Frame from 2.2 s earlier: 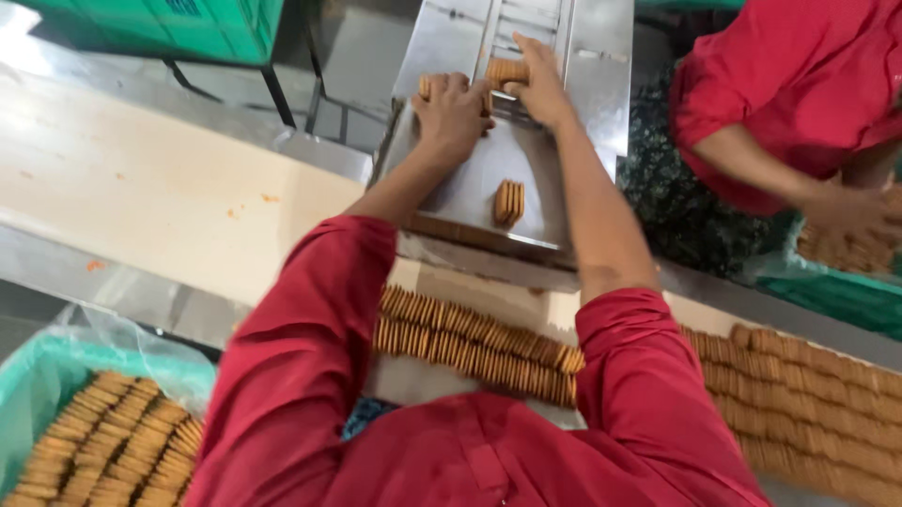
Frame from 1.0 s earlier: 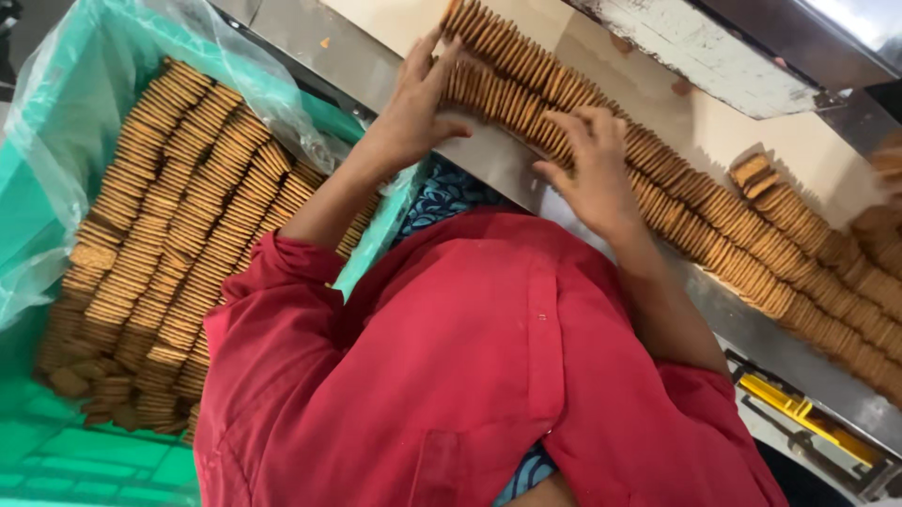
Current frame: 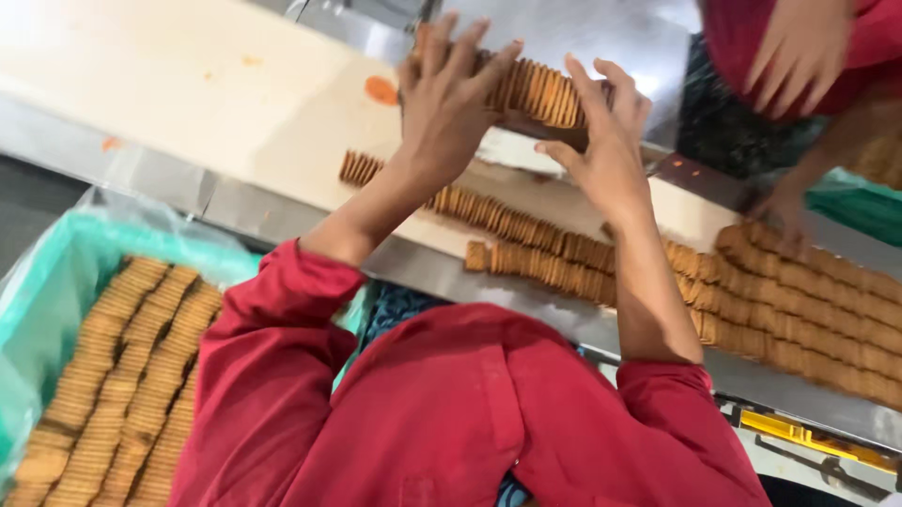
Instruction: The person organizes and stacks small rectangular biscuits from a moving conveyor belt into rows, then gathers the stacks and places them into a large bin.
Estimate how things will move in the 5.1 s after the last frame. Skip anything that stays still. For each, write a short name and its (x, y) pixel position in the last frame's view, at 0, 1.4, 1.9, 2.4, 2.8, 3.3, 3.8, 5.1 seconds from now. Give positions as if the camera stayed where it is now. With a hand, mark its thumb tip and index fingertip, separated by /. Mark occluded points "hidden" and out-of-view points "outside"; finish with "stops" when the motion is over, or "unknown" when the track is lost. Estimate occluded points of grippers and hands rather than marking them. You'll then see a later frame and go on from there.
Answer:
row of biscuits: (430, 194) (430, 194) (377, 156) (351, 142) (367, 137) (568, 74) (555, 16) hidden
left hand: (505, 125)/(517, 55) (530, 162)/(535, 131) (329, 149)/(304, 109) (340, 159)/(340, 121) (368, 165)/(358, 114) (541, 91)/(548, 46) (525, 59)/outside (333, 167)/(325, 145)
right hand: (541, 146)/(568, 70) (594, 110)/(591, 81) (423, 199)/(426, 150) (376, 174)/(364, 128) (405, 157)/(388, 105) (582, 110)/(599, 53) (579, 45)/outside (371, 251)/(355, 219)

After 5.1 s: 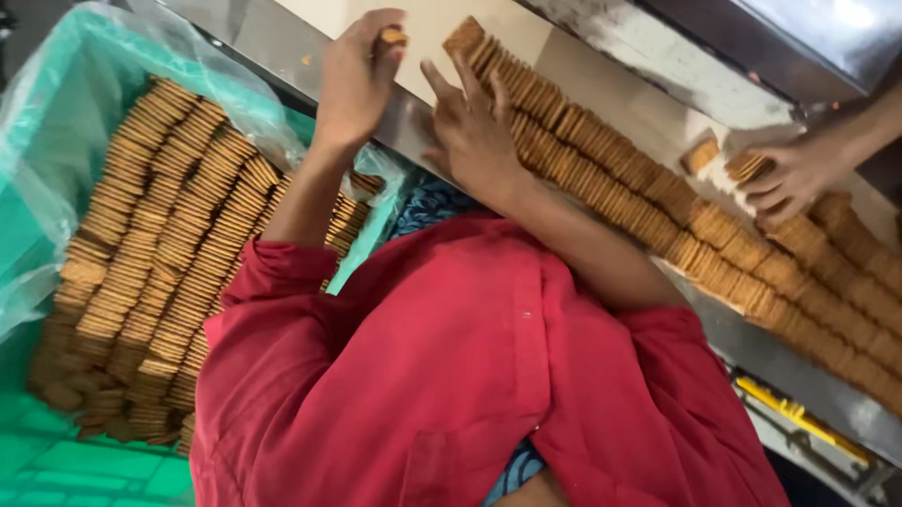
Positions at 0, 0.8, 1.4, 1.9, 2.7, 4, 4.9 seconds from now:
row of biscuits: (552, 159) (547, 152) outside outside hidden hidden hidden
short stack of biscuits: hidden hidden hidden (531, 26) (531, 26) (472, 46) outside
short stack of biscuits: hidden hidden hidden hidden hidden (811, 386) (875, 169)
left hand: (410, 47)/(406, 14) (504, 157)/(532, 107) outside outside (651, 51)/(714, 37) (429, 71)/(461, 9) (599, 21)/outside
right hand: (433, 159)/(423, 118) (565, 200)/(590, 152) outside outside (698, 235)/(712, 191) (732, 366)/(779, 347) (771, 190)/(851, 141)

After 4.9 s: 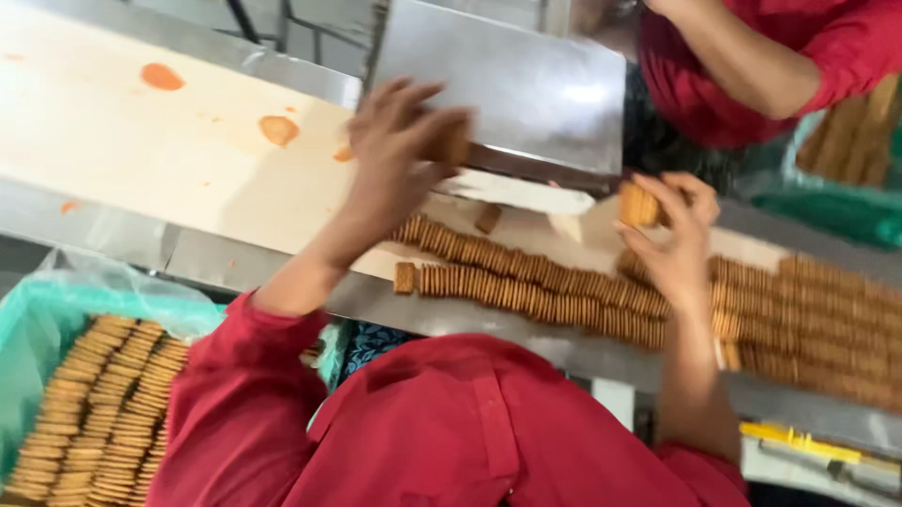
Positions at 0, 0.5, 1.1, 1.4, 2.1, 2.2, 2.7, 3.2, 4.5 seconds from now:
short stack of biscuits: (427, 137) (449, 48) outside hidden hidden hidden hidden hidden hidden
short stack of biscuits: (651, 204) (541, 50) outside hidden hidden hidden hidden hidden hidden
short stack of biscuits: (437, 280) (437, 280) (437, 280) (437, 280) (411, 261) (407, 258) (379, 268) (451, 59) hidden
short stack of biscuits: hidden hidden hidden hidden (649, 334) (640, 329) (613, 325) (533, 56) hidden
short stack of biscuits: hidden hidden hidden hidden hidden hidden hidden (519, 291) (537, 298)
left hand: (445, 170)/(451, 124) (483, 102)/(490, 42) outside unknown
right hand: (618, 233)/(642, 188) (516, 89)/(520, 36) (569, 4)/outside (631, 240)/(616, 221) (608, 349)/(639, 319) (593, 345)/(618, 311) (582, 334)/(606, 299) (511, 89)/(517, 33) (508, 322)/(537, 286)

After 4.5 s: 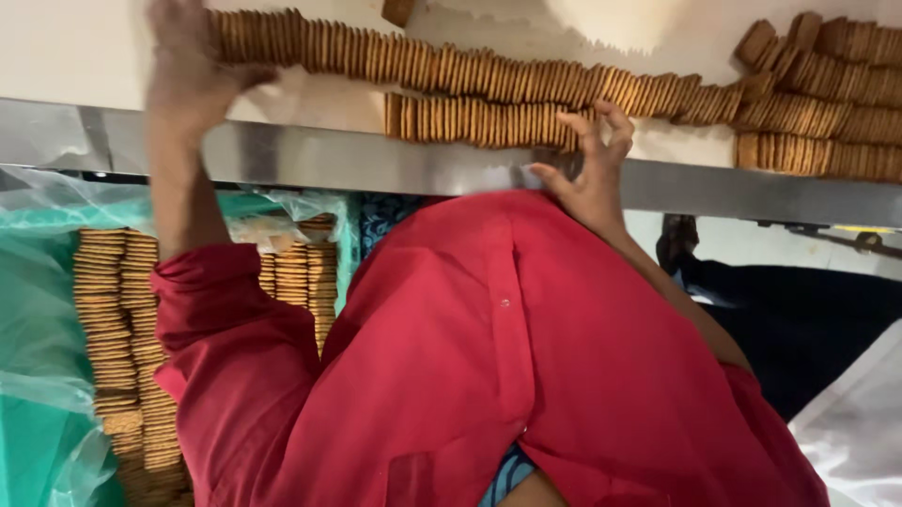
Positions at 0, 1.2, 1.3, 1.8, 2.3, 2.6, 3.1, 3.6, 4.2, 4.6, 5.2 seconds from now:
short stack of biscuits: (240, 37) outside outside outside hidden hidden hidden hidden hidden hidden hidden
short stack of biscuits: (567, 128) outside outside outside hidden hidden hidden hidden hidden hidden hidden
short stack of biscuits: (420, 117) (420, 117) (420, 117) (420, 117) (420, 117) (335, 113) (345, 141) (166, 28) (182, 37) outside outside
short stack of biscuits: (486, 123) (486, 123) (486, 123) (486, 123) (486, 123) (410, 111) (399, 136) outside outside outside outside
left hand: (270, 72)/outside outside outside outside unknown
right hand: (530, 165)/(563, 114) outside outside outside (490, 130)/(484, 103) (410, 153)/(394, 90) (401, 167)/(374, 118) outside outside outside outside

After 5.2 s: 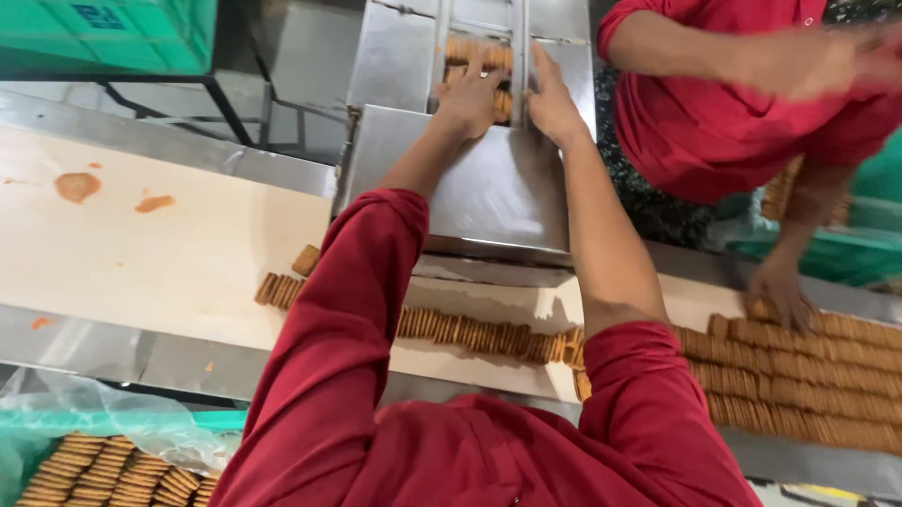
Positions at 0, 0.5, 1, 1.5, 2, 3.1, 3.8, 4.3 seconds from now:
short stack of biscuits: (286, 293) (286, 293) (298, 286) (296, 288) (303, 291) (434, 166) (496, 115) hidden
short stack of biscuits: (521, 342) (521, 342) (540, 357) (533, 350) (513, 340) (524, 162) (498, 61) hidden
row of biscuits: (430, 325) (430, 325) (417, 323) (410, 320) (404, 317) (402, 347) (402, 347) (352, 299)
left hand: (498, 106)/(489, 71) (308, 241)/(278, 182) (287, 311)/(288, 259) (290, 316)/(300, 268) (300, 317)/(305, 276) (471, 198)/(472, 151) (512, 112)/(509, 68) unknown
right hand: (525, 91)/(534, 41) (593, 330)/(589, 308) (556, 377)/(566, 349) (556, 376)/(558, 327) (513, 372)/(524, 322) (510, 184)/(508, 145) (537, 196)/(523, 161) (457, 352)/(469, 311)

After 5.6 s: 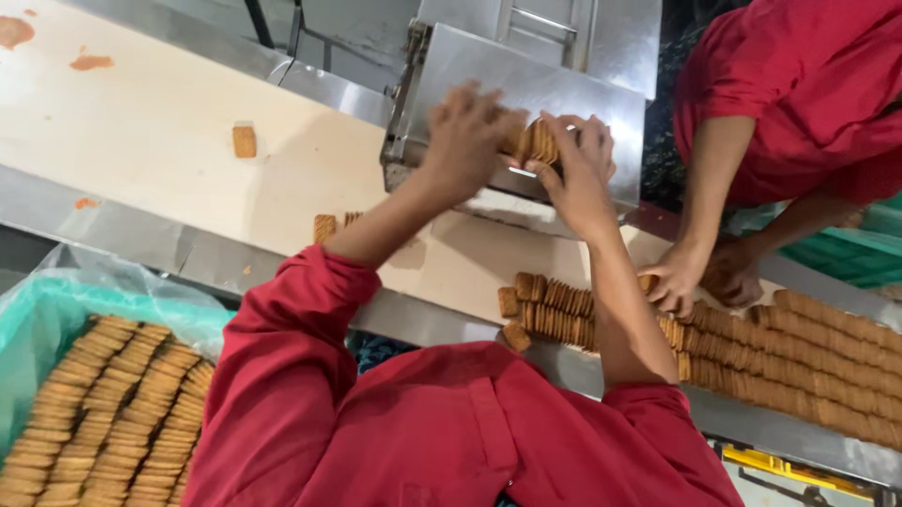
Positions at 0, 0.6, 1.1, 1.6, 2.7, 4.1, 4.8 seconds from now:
row of biscuits: (519, 137) (528, 118) (511, 4) hidden hidden hidden hidden
small bunch of biscuits: (342, 227) (342, 227) (342, 227) (342, 227) (400, 258) hidden hidden
single rectangular biscuit: (244, 141) (244, 141) (244, 141) (244, 141) (244, 141) (388, 205) (453, 230)
left hand: (506, 160)/(519, 111) (509, 151)/(519, 102) (528, 29)/(526, 8) (293, 133)/(281, 126) (319, 233)/(305, 210) (376, 227)/(382, 205) (435, 268)/(445, 243)
right hand: (529, 169)/(544, 117) (535, 152)/(546, 105) (598, 38)/(612, 7) (528, 201)/(520, 178) (394, 286)/(382, 253) unknown

